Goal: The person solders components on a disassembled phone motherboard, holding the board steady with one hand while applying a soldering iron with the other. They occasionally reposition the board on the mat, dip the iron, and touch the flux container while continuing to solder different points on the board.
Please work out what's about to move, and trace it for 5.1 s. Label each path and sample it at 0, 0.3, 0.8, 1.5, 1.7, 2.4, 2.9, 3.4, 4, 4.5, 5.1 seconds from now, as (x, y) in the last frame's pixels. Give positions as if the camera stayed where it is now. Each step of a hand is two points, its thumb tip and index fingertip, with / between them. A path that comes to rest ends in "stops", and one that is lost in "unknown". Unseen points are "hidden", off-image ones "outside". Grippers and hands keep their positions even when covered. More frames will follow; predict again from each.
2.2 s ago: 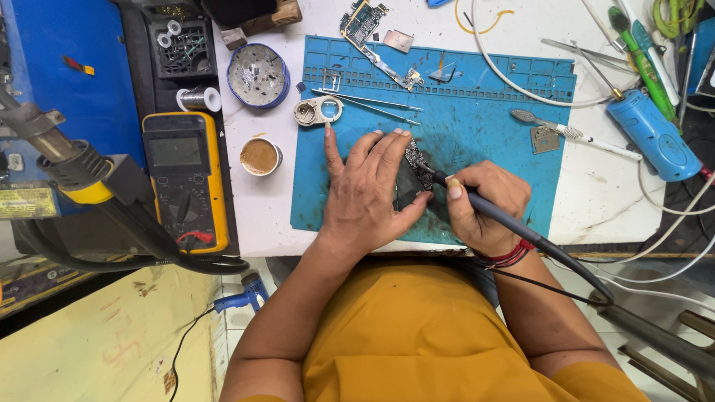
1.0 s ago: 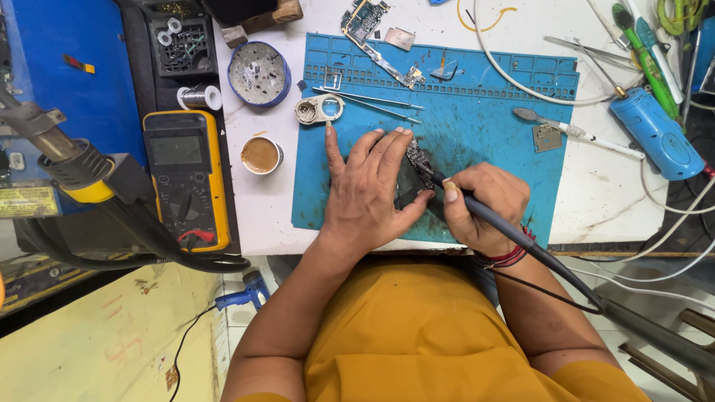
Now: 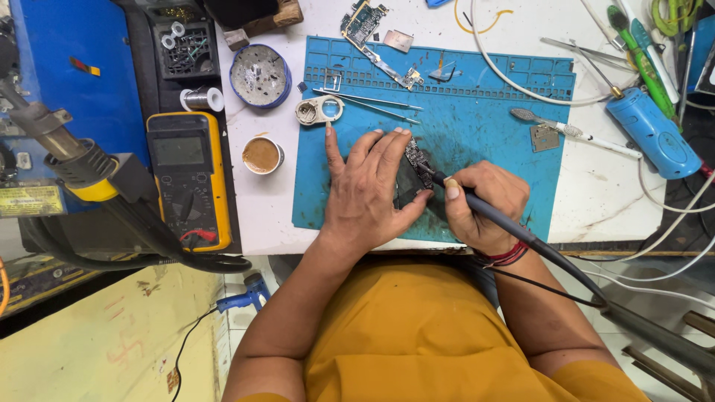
soldering iron with dark handle: (474, 202) (476, 201) (478, 198) (479, 197) (477, 198) (476, 197) (479, 190) (476, 169) (507, 161) (530, 141) (519, 142)
small white paper cup of tea: (263, 155) (263, 155) (263, 155) (263, 155) (263, 155) (263, 155) (263, 155) (263, 155) (263, 155) (261, 154) (323, 194)
left hand: (426, 198)/(405, 131) (426, 197)/(404, 131) (428, 197)/(406, 131) (427, 196)/(405, 131) (426, 195)/(405, 130) (426, 195)/(402, 130) (422, 191)/(402, 127) (313, 195)/(270, 184) (286, 162)/(233, 135) (284, 156)/(243, 134) (341, 204)/(318, 160)
right hand: (450, 178)/(456, 183) (451, 176)/(456, 181) (455, 175)/(459, 180) (454, 174)/(460, 179) (455, 174)/(460, 180) (452, 173)/(458, 178) (458, 168)/(462, 173) (453, 148)/(460, 140) (514, 146)/(499, 147) (553, 125)/(521, 129) (545, 131)/(518, 131)

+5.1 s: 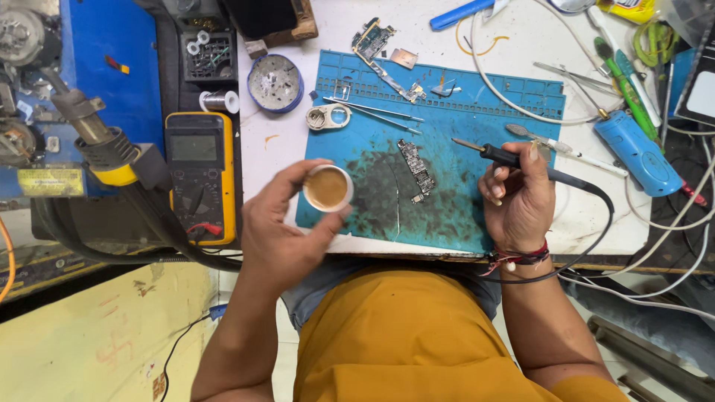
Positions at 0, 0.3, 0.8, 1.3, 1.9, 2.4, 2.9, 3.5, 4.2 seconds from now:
soldering iron with dark handle: (514, 160) (505, 164) (506, 164) (503, 164) (502, 162) (497, 173) (483, 202) (474, 204) (477, 205)
small white paper cup of tea: (327, 189) (403, 272) hidden hidden hidden (346, 248) (284, 169) (274, 168) (275, 167)
left hand: (341, 208)/(323, 164) (406, 302)/(404, 225) (435, 400)/(490, 395) outside outside (363, 278)/(342, 212) (304, 182)/(269, 155) (294, 178)/(258, 155) (423, 208)/(407, 144)
right hand: (538, 151)/(512, 150) (530, 154)/(508, 154) (523, 154)/(506, 153) (521, 153)/(505, 151) (519, 153)/(503, 149) (486, 168)/(491, 158) (470, 185)/(472, 193) (456, 184)/(462, 193) (459, 185)/(466, 194)

